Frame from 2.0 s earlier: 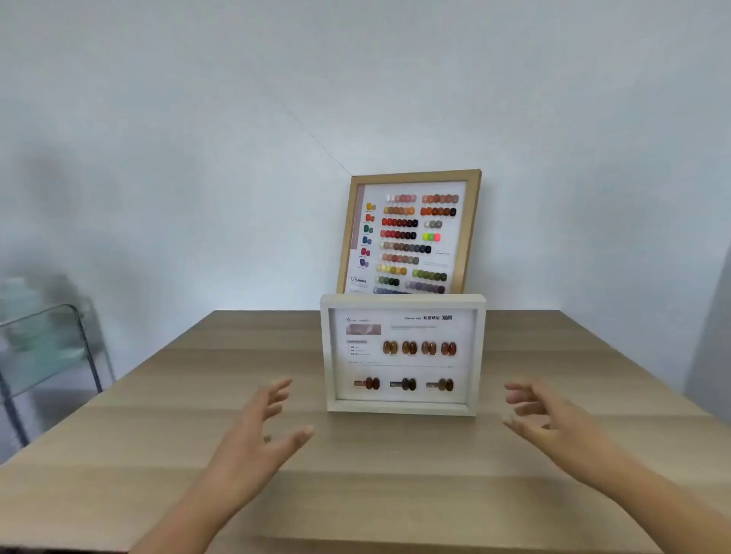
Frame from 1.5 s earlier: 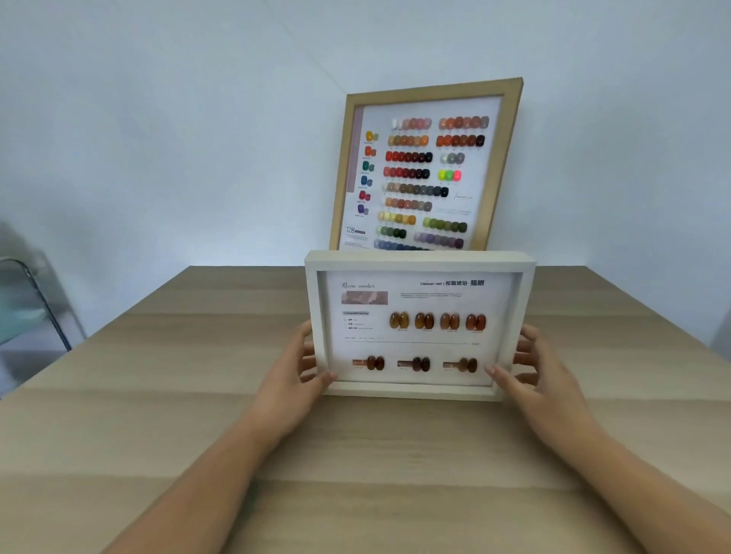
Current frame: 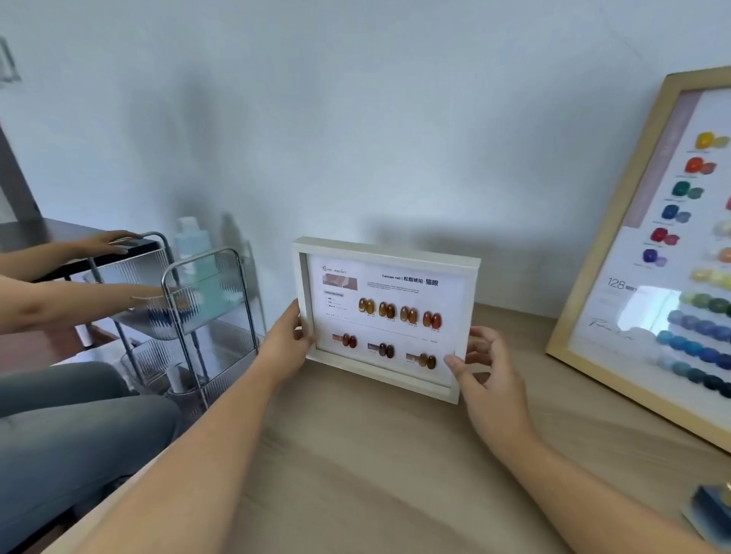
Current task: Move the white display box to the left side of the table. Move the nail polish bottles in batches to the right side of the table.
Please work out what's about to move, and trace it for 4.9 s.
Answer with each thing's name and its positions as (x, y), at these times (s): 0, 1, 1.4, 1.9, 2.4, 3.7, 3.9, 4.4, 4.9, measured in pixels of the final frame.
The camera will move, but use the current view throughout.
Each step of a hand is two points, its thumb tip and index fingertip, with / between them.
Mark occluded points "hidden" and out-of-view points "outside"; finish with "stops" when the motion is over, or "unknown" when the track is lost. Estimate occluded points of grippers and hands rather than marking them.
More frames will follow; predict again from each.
white display box: (383, 320) (365, 305) stops
left hand: (311, 335)/(320, 309) outside outside outside unknown
right hand: (444, 356)/(462, 331) outside outside outside unknown

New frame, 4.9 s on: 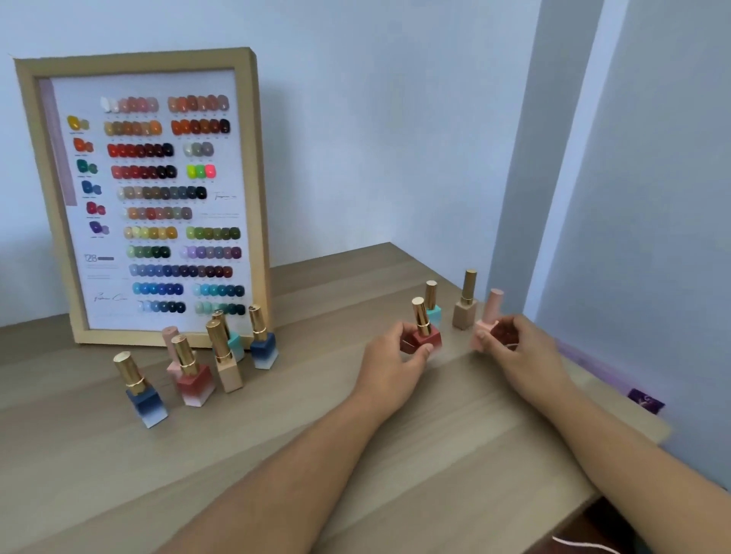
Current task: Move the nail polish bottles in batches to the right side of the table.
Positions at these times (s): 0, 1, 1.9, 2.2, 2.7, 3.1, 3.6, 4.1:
red nail polish bottle: (425, 330) (453, 325) stops
dark blue nail polish bottle: (143, 395) (143, 395) (146, 390) (143, 391) (361, 372) (417, 325) (424, 329) (424, 330)
dark blue nail polish bottle: (262, 343) (262, 343) (263, 338) (273, 338) (454, 347) (501, 333) (502, 338) (504, 340)
left hand: (428, 346)/(427, 337) (407, 361)/(403, 354) (173, 406)/(145, 383) (168, 409)/(143, 386) (377, 394)/(370, 362) (432, 342)/(421, 324) (432, 347)/(412, 321) (319, 399)/(308, 381)
right hand: (478, 331)/(489, 331) (462, 343)/(474, 333) (255, 356)/(274, 328) (265, 354)/(274, 338) (443, 364)/(455, 352) (490, 345)/(501, 335) (499, 344)/(522, 331) (398, 400)/(413, 388)

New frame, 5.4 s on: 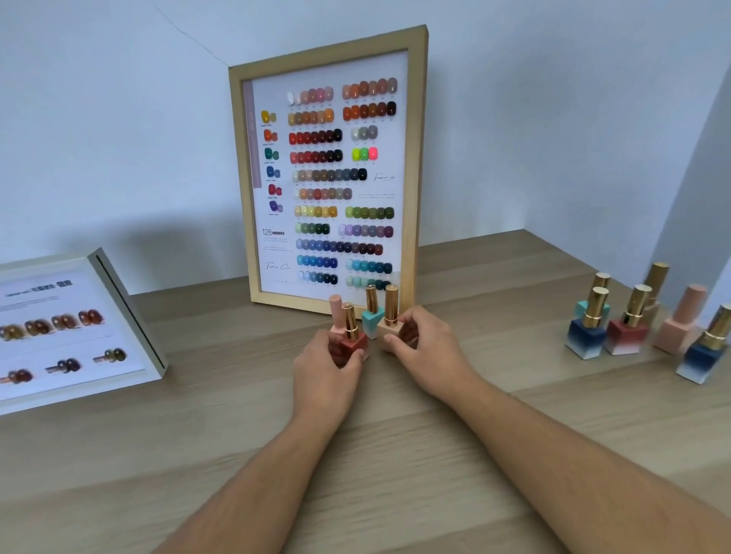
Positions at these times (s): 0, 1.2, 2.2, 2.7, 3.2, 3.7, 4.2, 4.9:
red nail polish bottle: (353, 335) (659, 344) (655, 354) stops
tan nail polish bottle: (391, 323) outside outside stops
pink nail polish bottle: (337, 316) (337, 316) (337, 316) (341, 324) (340, 324) (398, 336) (592, 352) (613, 355)
turquoise nail polish bottle: (372, 315) (372, 315) (372, 315) (377, 313) (377, 314) (490, 357) (703, 385) (704, 381)
left hand: (362, 349)/(353, 344) (672, 367)/(655, 352) (383, 334)/(377, 324) (359, 340)/(331, 325) (352, 334)/(338, 326) (405, 355)/(397, 341) (598, 370)/(596, 352) (606, 365)/(592, 340)
right hand: (384, 335)/(392, 326) outside (455, 363)/(461, 344) (366, 321)/(379, 293) (366, 318)/(377, 294) (477, 368)/(483, 346) (688, 395)/(706, 366) (703, 387)/outside

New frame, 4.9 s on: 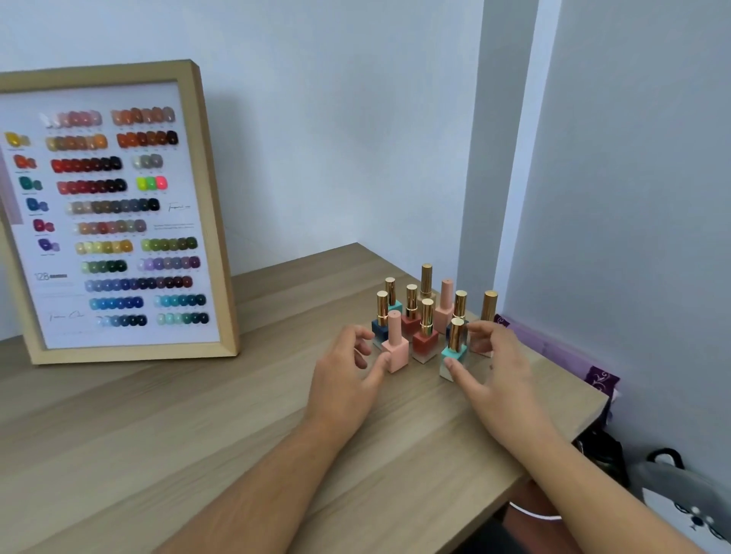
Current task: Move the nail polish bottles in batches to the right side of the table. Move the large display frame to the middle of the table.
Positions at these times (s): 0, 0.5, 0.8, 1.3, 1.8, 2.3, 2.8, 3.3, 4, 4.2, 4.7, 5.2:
large wooden display frame: (112, 215) (112, 215) (112, 215) (131, 219) (128, 208) (119, 210) (119, 214) (122, 215) stops
left hand: (388, 357)/(375, 338) (203, 372)/(183, 354) (90, 368)/(49, 358) (49, 333)/(10, 310) (32, 346)/outside (22, 348)/outside (22, 337)/outside (26, 333)/outside (26, 333)/outside (15, 334)/outside (20, 336)/outside (22, 337)/outside
right hand: (445, 359)/(464, 326) (293, 361)/(299, 337) (234, 331)/(257, 301) (211, 305)/(219, 277) (228, 294)/(235, 268) (222, 276)/(232, 255) (215, 270)/(222, 252) (214, 278)/(220, 257) (217, 277)/(221, 251) (224, 276)/(219, 248) (220, 277)/(218, 243) (222, 277)/(218, 240)

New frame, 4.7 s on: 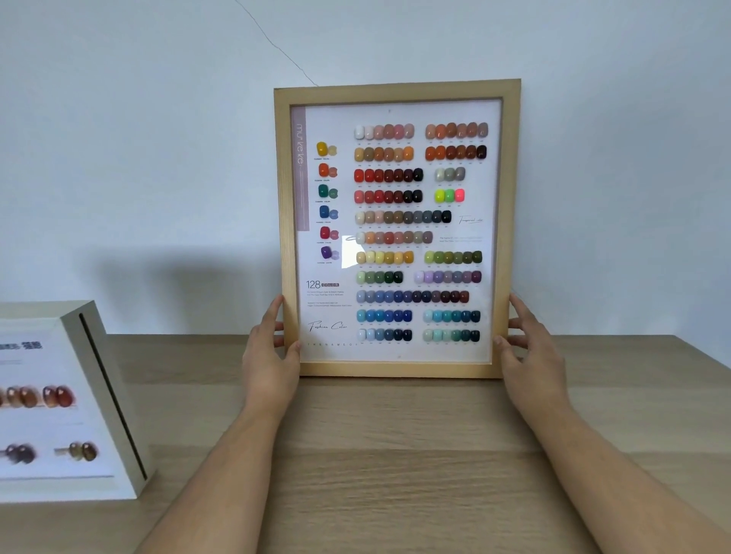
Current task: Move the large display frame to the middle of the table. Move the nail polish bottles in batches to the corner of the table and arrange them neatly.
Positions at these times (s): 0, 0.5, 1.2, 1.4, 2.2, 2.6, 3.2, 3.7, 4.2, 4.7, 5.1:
large wooden display frame: (396, 231) (394, 230) (381, 236) stops
tan nail polish bottle: outside outside outside outside outside outside outside outside (723, 386) (711, 369) (682, 345)
tan nail polish bottle: hidden hidden hidden outside outside outside outside outside outside outside (712, 347)
left hand: (294, 341)/(277, 294) (295, 342)/(276, 296) (402, 385)/(389, 341) (647, 436)/(659, 394) outside outside outside (715, 352)/outside (727, 411)/(715, 383) (703, 387)/(694, 368) (672, 360)/(662, 343)
right hand: (495, 337)/(509, 293) (496, 337)/(510, 290) (575, 425)/(576, 432) outside outside outside outside outside outside outside (707, 360)/(700, 346)

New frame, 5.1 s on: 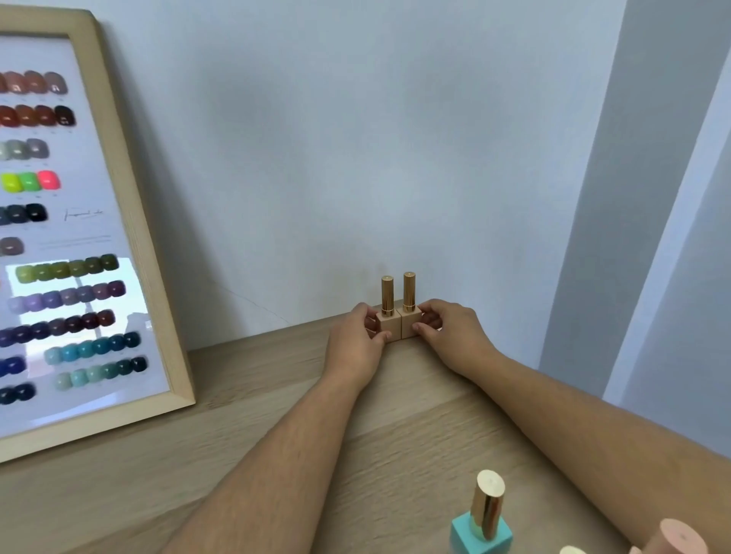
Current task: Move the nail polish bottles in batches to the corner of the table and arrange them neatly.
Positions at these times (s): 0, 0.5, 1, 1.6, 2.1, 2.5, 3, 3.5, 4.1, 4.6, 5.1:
pink nail polish bottle: (672, 539) (672, 539) (672, 539) outside (628, 535) (544, 425) (431, 334) (421, 331) (416, 320) (413, 313) (411, 311)
pink nail polish bottle: outside outside outside outside outside (344, 444) (381, 344) (396, 334) (394, 324) (391, 317) (390, 315)
left hand: (388, 331)/(381, 316) (388, 332)/(371, 318) (395, 472)/(397, 457) outside outside (361, 489)/(349, 483) (389, 357)/(384, 337) (403, 345)/(388, 330) (399, 332)/(379, 321) (395, 325)/(375, 314) (396, 324)/(374, 313)
right hand: (415, 324)/(413, 310) (422, 333)/(422, 312) (583, 435)/(577, 432) outside outside/(596, 543) (543, 439)/(530, 411) (434, 343)/(423, 328) (427, 337)/(419, 312) (419, 328)/(416, 308) (417, 320)/(413, 302) (419, 316)/(418, 299)

